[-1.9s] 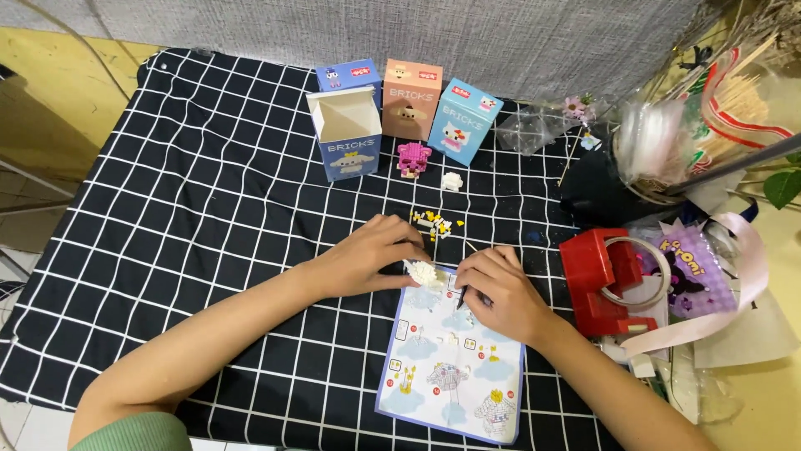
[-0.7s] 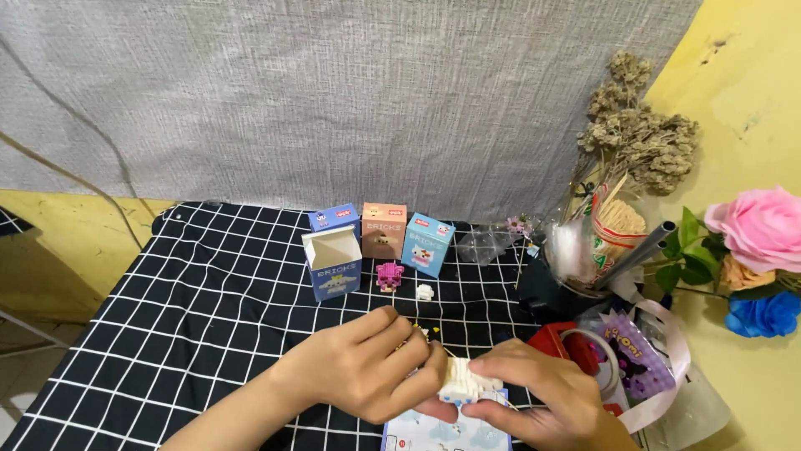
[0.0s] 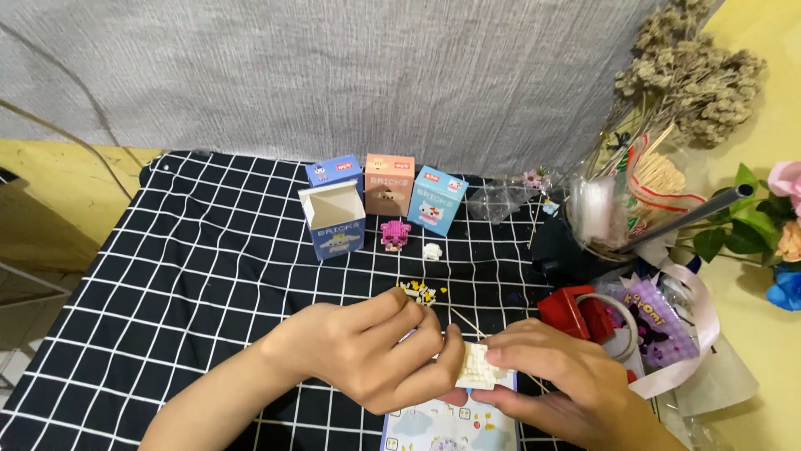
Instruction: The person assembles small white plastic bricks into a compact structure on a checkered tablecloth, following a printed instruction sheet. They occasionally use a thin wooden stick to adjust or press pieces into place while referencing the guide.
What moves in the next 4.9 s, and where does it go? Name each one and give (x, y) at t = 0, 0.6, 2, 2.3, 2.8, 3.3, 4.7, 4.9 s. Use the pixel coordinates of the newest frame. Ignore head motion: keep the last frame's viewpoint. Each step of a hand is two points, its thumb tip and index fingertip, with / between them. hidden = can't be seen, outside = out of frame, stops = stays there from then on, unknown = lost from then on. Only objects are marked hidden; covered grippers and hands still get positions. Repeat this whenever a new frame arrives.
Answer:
white brick model: (479, 368) (482, 359) (478, 344) (466, 332) (457, 340) (449, 356) (420, 341) (422, 337)
left hand: (473, 407)/(450, 335) (464, 378)/(465, 329) (459, 353)/(469, 334) (452, 346)/(467, 315) (452, 352)/(468, 322) (452, 373)/(464, 345) (417, 359)/(436, 336) (422, 353)/(440, 345)
right hand: (477, 399)/(493, 357) (475, 392)/(494, 348) (499, 365)/(498, 350) (485, 347)/(486, 335) (471, 348)/(481, 335) (454, 362)/(477, 345) (456, 355)/(440, 341) (447, 350)/(441, 339)

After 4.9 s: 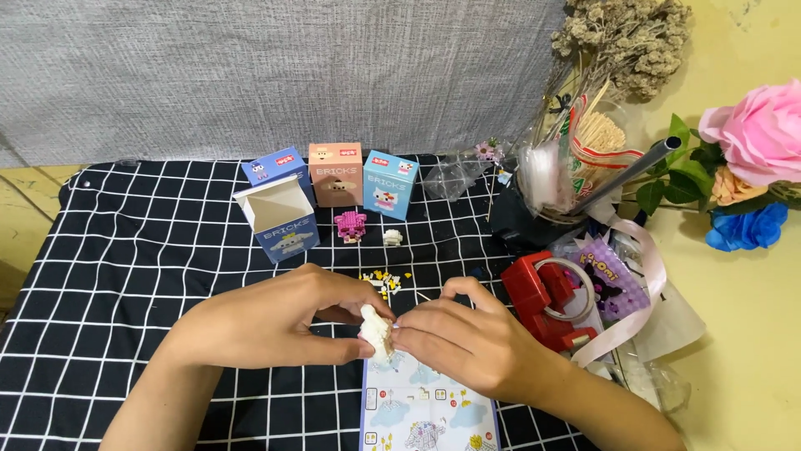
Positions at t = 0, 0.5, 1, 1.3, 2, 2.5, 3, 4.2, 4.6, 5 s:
white brick model: (377, 333) (374, 330) (374, 339) (367, 352) (398, 310) (401, 315) (403, 320) (401, 325) (405, 333) (401, 338)
left hand: (376, 351)/(397, 338) (376, 349)/(387, 338) (366, 354)/(388, 342) (354, 362)/(380, 358) (406, 348)/(434, 306) (405, 346)/(440, 309) (407, 345)/(434, 319) (382, 347)/(447, 319) (388, 355)/(449, 326) (376, 360)/(439, 346)
right hand: (405, 342)/(397, 332) (393, 344)/(395, 336) (385, 359)/(391, 346) (385, 370)/(382, 362) (413, 325)/(417, 319) (414, 330)/(419, 320) (413, 338)/(420, 323) (437, 339)/(444, 334) (444, 343)/(449, 334) (444, 356)/(452, 347)

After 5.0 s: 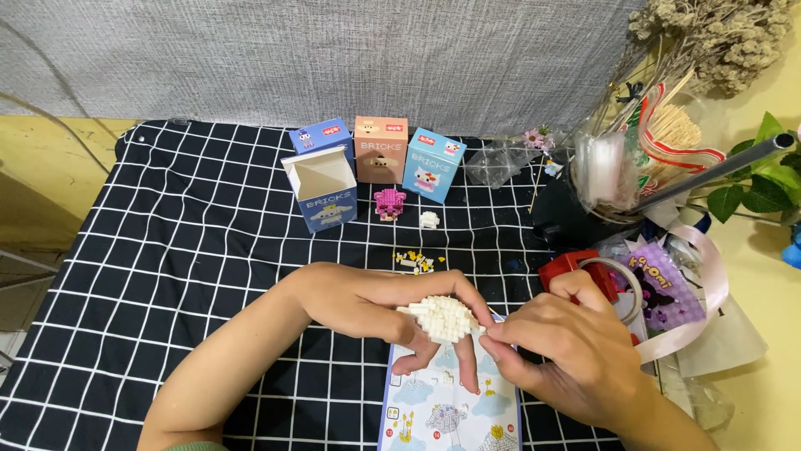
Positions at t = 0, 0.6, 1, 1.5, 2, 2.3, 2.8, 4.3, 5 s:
white brick model: (443, 318) (445, 312) (450, 312) (478, 292) (490, 292) (489, 292) (486, 293) (495, 278) (496, 280)
left hand: (417, 338)/(484, 331) (421, 334)/(491, 322) (431, 332)/(498, 313) (457, 313)/(517, 242) (472, 305)/(487, 272) (476, 308)/(482, 273) (462, 294)/(476, 271) (478, 308)/(489, 264) (471, 282)/(486, 266)
right hand: (484, 343)/(495, 334) (488, 341)/(494, 332) (485, 335)/(500, 327) (487, 311)/(507, 274) (494, 311)/(507, 275) (493, 307)/(504, 275) (487, 309)/(493, 277) (494, 302)/(503, 253) (501, 305)/(513, 259)

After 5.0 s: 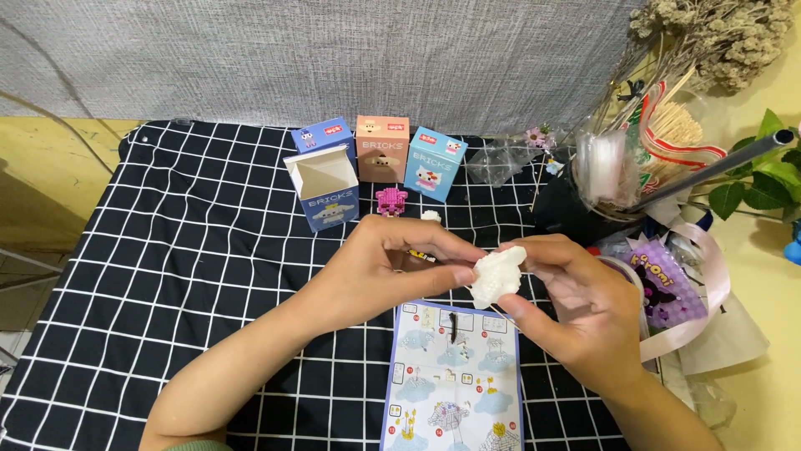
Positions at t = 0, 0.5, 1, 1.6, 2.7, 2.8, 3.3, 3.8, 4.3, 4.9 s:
white brick model: (497, 276) (493, 277) (490, 275) (491, 281) (505, 269) (503, 272) (481, 273) stops
left hand: (471, 278)/(487, 262) (468, 281)/(476, 267) (481, 314)/(490, 257) (484, 310)/(493, 268) (481, 304)/(484, 278) (478, 300)/(485, 281) (463, 294)/(462, 289) (460, 291)/(453, 292) (464, 293)/(459, 290) (455, 293)/(454, 291)
right hand: (502, 301)/(514, 255) (509, 298)/(500, 254) (502, 304)/(512, 262) (496, 308)/(511, 269) (520, 288)/(520, 238) (514, 292)/(519, 242) (489, 295)/(491, 249) (490, 296)/(493, 254) (485, 296)/(489, 255) (483, 299)/(490, 256)

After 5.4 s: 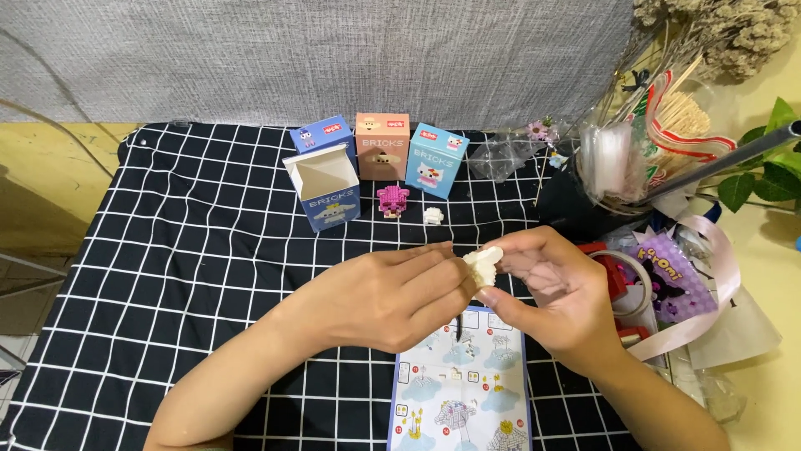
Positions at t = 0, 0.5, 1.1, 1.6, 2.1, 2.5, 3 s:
white brick model: (482, 267) (488, 265) (447, 232) (435, 220) (435, 229) (437, 241) (436, 303)
small black brick separator tool: (459, 327) (459, 327) (459, 327) (461, 328) (478, 333) (500, 341) (525, 295)
left hand: (453, 273)/(450, 290) (475, 309)/(473, 242) (446, 254)/(442, 226) (439, 248)/(426, 212) (439, 250)/(432, 219) (444, 261)/(436, 230) (446, 329)/(459, 294)
right hand: (481, 295)/(492, 250) (501, 289)/(521, 247) (490, 310)/(457, 323) (465, 321)/(473, 339) (550, 372)/(507, 339) (566, 363)/(513, 336) (512, 295)/(518, 276)

